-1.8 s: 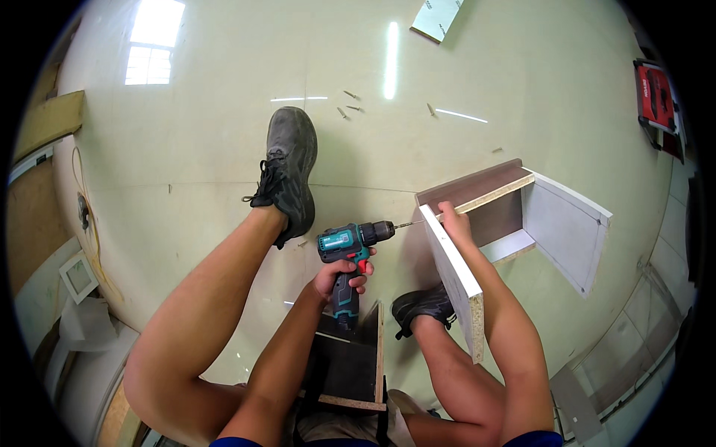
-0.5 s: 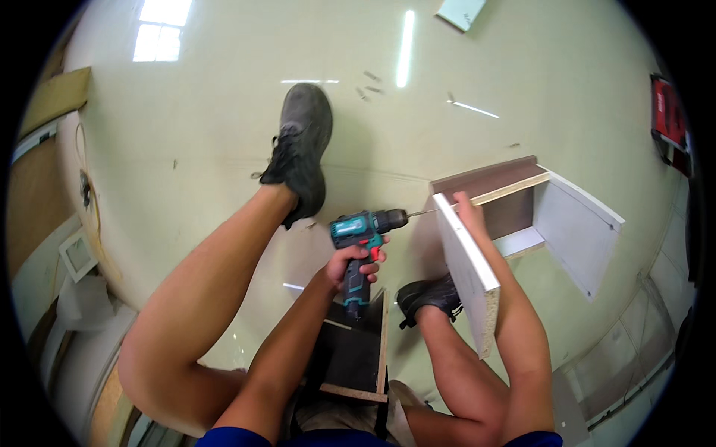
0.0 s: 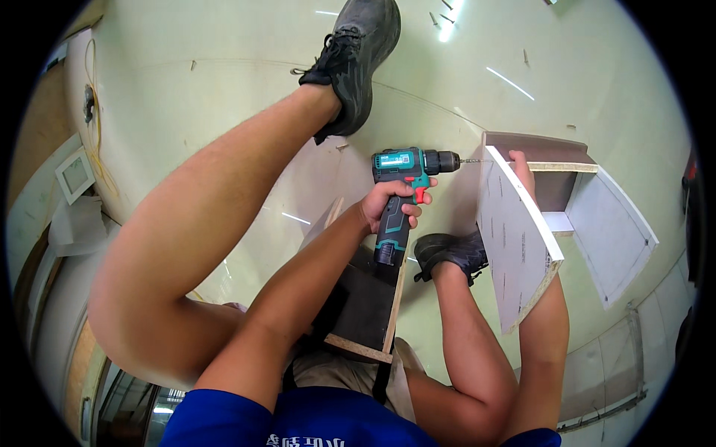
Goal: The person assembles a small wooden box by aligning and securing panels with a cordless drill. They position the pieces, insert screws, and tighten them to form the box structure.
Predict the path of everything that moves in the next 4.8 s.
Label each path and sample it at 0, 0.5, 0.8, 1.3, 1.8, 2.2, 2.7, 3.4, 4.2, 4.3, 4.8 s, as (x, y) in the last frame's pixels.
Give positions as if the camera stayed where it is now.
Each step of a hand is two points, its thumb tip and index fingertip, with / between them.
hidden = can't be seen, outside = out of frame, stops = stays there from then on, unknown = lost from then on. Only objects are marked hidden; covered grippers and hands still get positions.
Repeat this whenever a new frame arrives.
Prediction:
teal cordless drill: (401, 177) (403, 175) (400, 170) (400, 168) (398, 165) (399, 167) (400, 166) (365, 158) (372, 160) (367, 160) (355, 162)
small metal screw: hidden hidden hidden hidden hidden hidden hidden (395, 198) (395, 198) (395, 198) (407, 189)
left hand: (410, 190)/(433, 182) (415, 188)/(436, 182) (412, 186)/(432, 180) (410, 184)/(433, 179) (409, 168)/(429, 173) (411, 174)/(428, 176) (416, 175)/(432, 177) (380, 171)/(392, 166) (382, 170)/(395, 168) (380, 173)/(391, 171) (366, 175)/(378, 170)
right hand: (511, 151)/(498, 166) (513, 151)/(501, 166) (510, 150)/(498, 166) (511, 150)/(498, 167) (510, 151)/(496, 168) (510, 151)/(497, 168) (510, 151)/(497, 169) (507, 154)/(494, 180) (390, 237)/(399, 234) (397, 214)/(407, 215) (405, 188)/(408, 191)

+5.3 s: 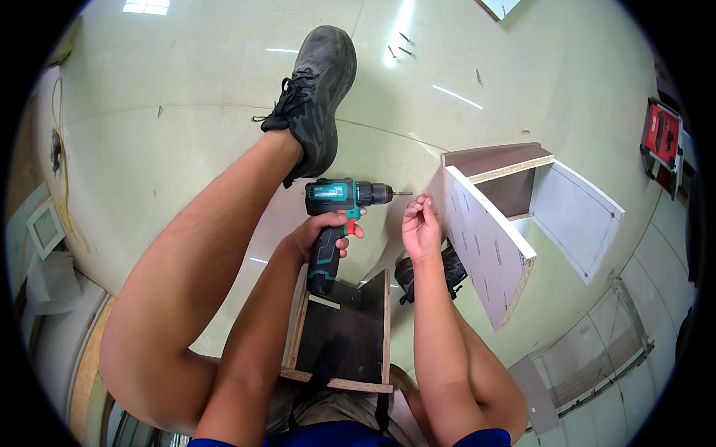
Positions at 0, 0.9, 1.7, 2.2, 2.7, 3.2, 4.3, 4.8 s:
teal cordless drill: (335, 205) (345, 206) (369, 204) stops
small metal screw: (423, 196) (417, 193) (434, 183) stops
left hand: (344, 218)/(363, 212) (356, 221)/(375, 214) (385, 215)/(400, 209) stops
right hand: (429, 200)/(425, 196) (432, 192)/(425, 191) (449, 182)/(440, 177) stops

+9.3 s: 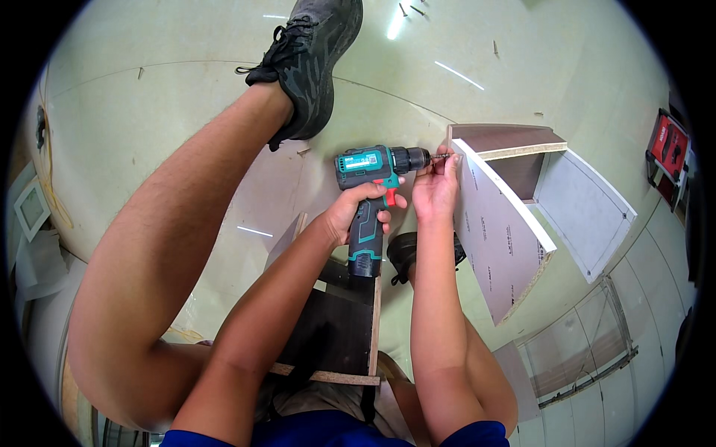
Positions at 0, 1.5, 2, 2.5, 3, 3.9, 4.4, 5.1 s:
right hand: (455, 156)/(447, 149) (518, 273)/(522, 205) (516, 272)/(518, 202) stops

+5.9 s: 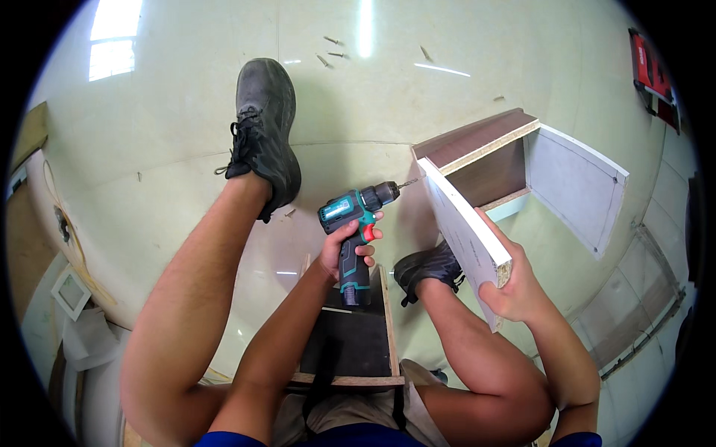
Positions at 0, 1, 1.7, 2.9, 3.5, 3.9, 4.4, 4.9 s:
teal cordless drill: (346, 219) outside (340, 439) outside outside (308, 236) (341, 232) (343, 231)
left hand: (354, 221)/(377, 215) outside outside/(387, 438) outside outside (329, 241)/(332, 231) (344, 242)/(363, 227) (342, 244)/(364, 225)
right hand: (490, 281)/(478, 212) outside outside/(490, 424) outside unknown

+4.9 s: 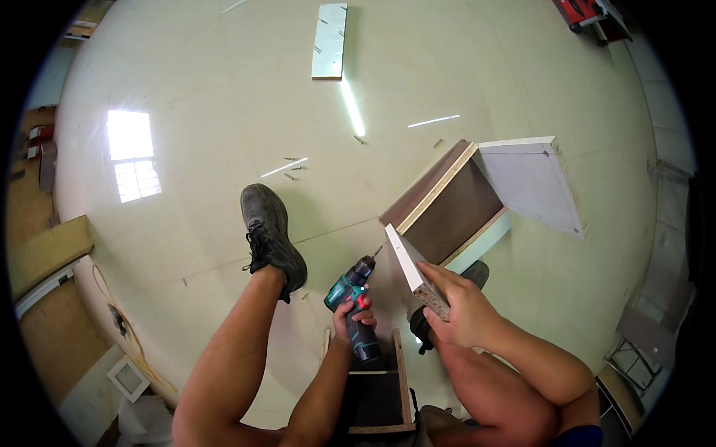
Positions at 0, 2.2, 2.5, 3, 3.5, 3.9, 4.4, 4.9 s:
teal cordless drill: (348, 294) (345, 285) (346, 283) (345, 280) (345, 279) (344, 279) (348, 278) (350, 277)
left hand: (349, 304)/(365, 286) (346, 296)/(362, 280) (346, 295)/(362, 280) (346, 291)/(363, 277) (349, 290)/(364, 274) (345, 289)/(361, 274) (346, 288)/(364, 273) (349, 285)/(368, 270)
right hand: (431, 311)/(424, 263) (441, 315)/(425, 262) (443, 313)/(426, 261) (445, 309)/(428, 258) stops

